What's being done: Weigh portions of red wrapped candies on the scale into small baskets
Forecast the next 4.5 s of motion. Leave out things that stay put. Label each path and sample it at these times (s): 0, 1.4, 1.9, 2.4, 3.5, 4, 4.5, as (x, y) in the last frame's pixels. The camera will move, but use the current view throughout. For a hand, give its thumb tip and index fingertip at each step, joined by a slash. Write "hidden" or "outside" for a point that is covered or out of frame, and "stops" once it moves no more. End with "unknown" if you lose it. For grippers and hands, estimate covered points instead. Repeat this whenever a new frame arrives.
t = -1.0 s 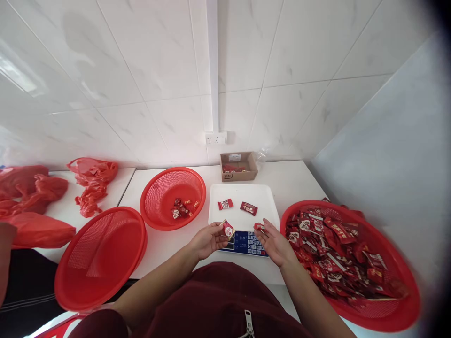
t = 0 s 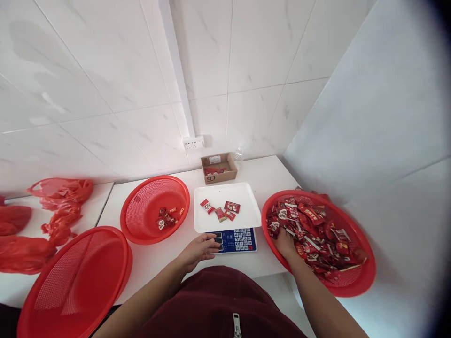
shiny red wrapped candy: hidden hidden hidden hidden (248, 199) (270, 220) hidden
left hand: (217, 238)/(217, 238) (216, 237)/(215, 235) (217, 236)/(216, 235) (214, 238)/(213, 238) (203, 240)/(203, 239) (205, 240)/(204, 238) (208, 240)/(207, 239)
right hand: (270, 235)/(275, 228) (272, 237)/(274, 228) (295, 233)/(298, 228) (285, 222)/(286, 221) (247, 190)/(250, 189) (272, 213)/(272, 211) unknown

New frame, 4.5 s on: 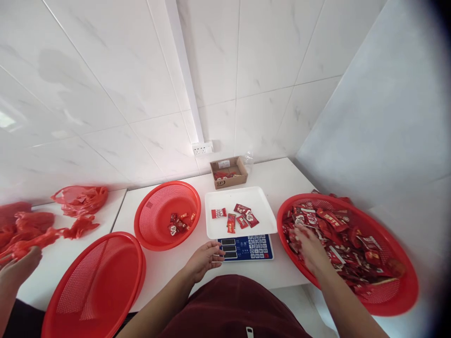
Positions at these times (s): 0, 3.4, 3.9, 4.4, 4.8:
small red plastic basket: (168, 215) (154, 205) (162, 208) (163, 215) (163, 215)
left hand: (222, 247)/(220, 246) (160, 240)/(163, 222) (140, 254)/(160, 234) (173, 249)/(182, 229) (242, 233)/(235, 209)

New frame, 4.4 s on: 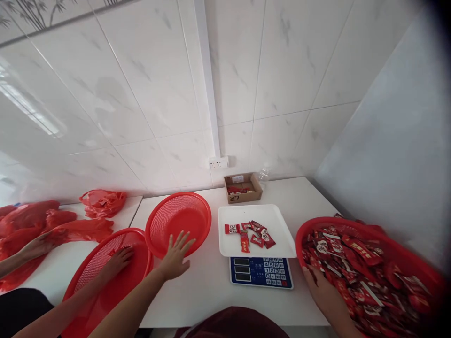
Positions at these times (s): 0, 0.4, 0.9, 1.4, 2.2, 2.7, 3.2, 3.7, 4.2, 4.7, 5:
dark red wrapped candy: (256, 227) (256, 227) (256, 227) (256, 227) (258, 238) (230, 225) hidden hidden hidden hidden hidden
left hand: (185, 260)/(195, 241) (257, 252)/(250, 225) (248, 233)/(248, 228) (198, 218)/(196, 213) (264, 246)/(261, 234) (226, 227)/(232, 222) unknown
right hand: (305, 269)/(302, 267) (305, 268)/(304, 266) (306, 268)/(304, 265) (305, 268)/(303, 265) (307, 267)/(303, 264) (308, 267)/(303, 262) (333, 297)/(329, 274) (347, 298)/(327, 275) (390, 282)/(385, 264) (372, 332)/(347, 291) (374, 329)/(345, 288)

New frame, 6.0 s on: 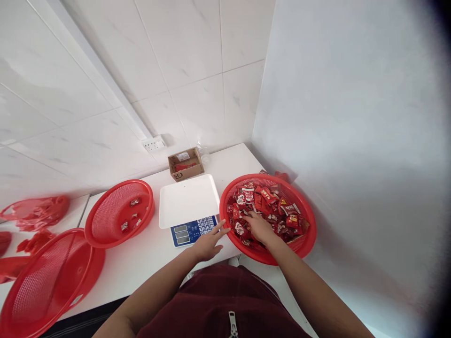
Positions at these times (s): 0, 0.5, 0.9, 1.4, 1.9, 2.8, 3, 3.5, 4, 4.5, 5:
long red candy with white label: hidden (246, 218) (247, 227) (242, 231) (237, 230) (209, 234) (212, 234) (213, 240) (212, 242) hidden hidden
left hand: (220, 248)/(231, 229) (234, 226)/(238, 231) (240, 225)/(241, 236) (235, 230)/(238, 240) (230, 228)/(232, 240) (209, 234)/(212, 239) (212, 235)/(215, 238) (214, 242)/(217, 245) (212, 244)/(214, 246) (252, 240)/(246, 220) (245, 232)/(244, 230)
right hand: (250, 224)/(241, 219) (250, 219)/(247, 219) (254, 225)/(249, 228) (248, 228)/(246, 235) (245, 226)/(242, 233) (247, 243)/(242, 230) (245, 240)/(241, 225) (242, 242)/(240, 228) (253, 224)/(250, 216) (262, 221)/(261, 216) (265, 221)/(257, 211)

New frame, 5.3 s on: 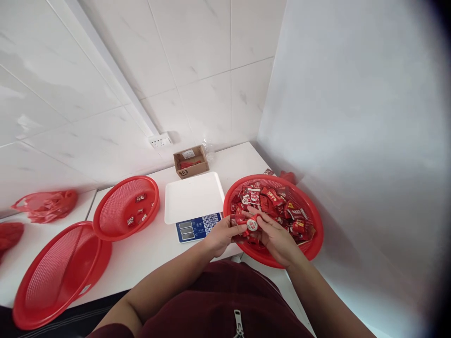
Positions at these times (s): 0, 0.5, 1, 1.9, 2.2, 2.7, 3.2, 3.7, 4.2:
red candy with round white logo: (252, 224) (245, 217) (205, 202) (197, 196) stops
dark red candy with white emblem: (230, 226) (211, 216) (195, 209) (191, 203) stops
left hand: (250, 226)/(249, 222) (243, 222)/(240, 215) (203, 204)/(197, 200) (200, 228)/(200, 224) (195, 228)/(197, 225) (184, 225)/(188, 221) (184, 226)/(188, 222) (185, 223)/(188, 221) (187, 223)/(190, 221)
right hand: (256, 216)/(248, 206) (250, 243)/(245, 230) (251, 242)/(246, 229) (244, 236)/(246, 230) (242, 233)/(247, 228) (264, 221)/(264, 218) (241, 236)/(243, 223) (237, 229)/(245, 218) (247, 220)/(252, 211)

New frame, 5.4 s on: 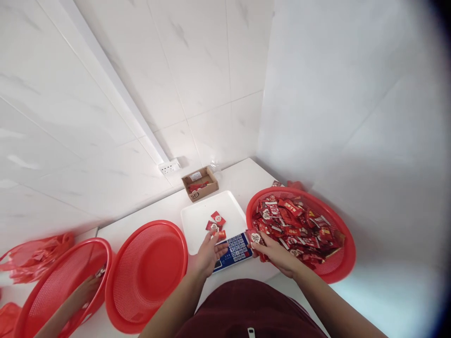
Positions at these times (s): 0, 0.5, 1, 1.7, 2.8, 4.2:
dark red candy with white emblem: (256, 239) (226, 219) stops
red candy with round white logo: hidden hidden hidden hidden (275, 236) (244, 258)
left hand: (219, 231)/(217, 229) (205, 245)/(198, 241) (211, 247)/(204, 240) (210, 252)/(209, 249) (230, 250)/(231, 248) (241, 256)/(241, 256)
right hand: (250, 243)/(248, 239) (232, 233)/(235, 222) (290, 230)/(301, 216) (268, 250)/(266, 251) (267, 238)/(263, 232) (244, 256)/(240, 246)

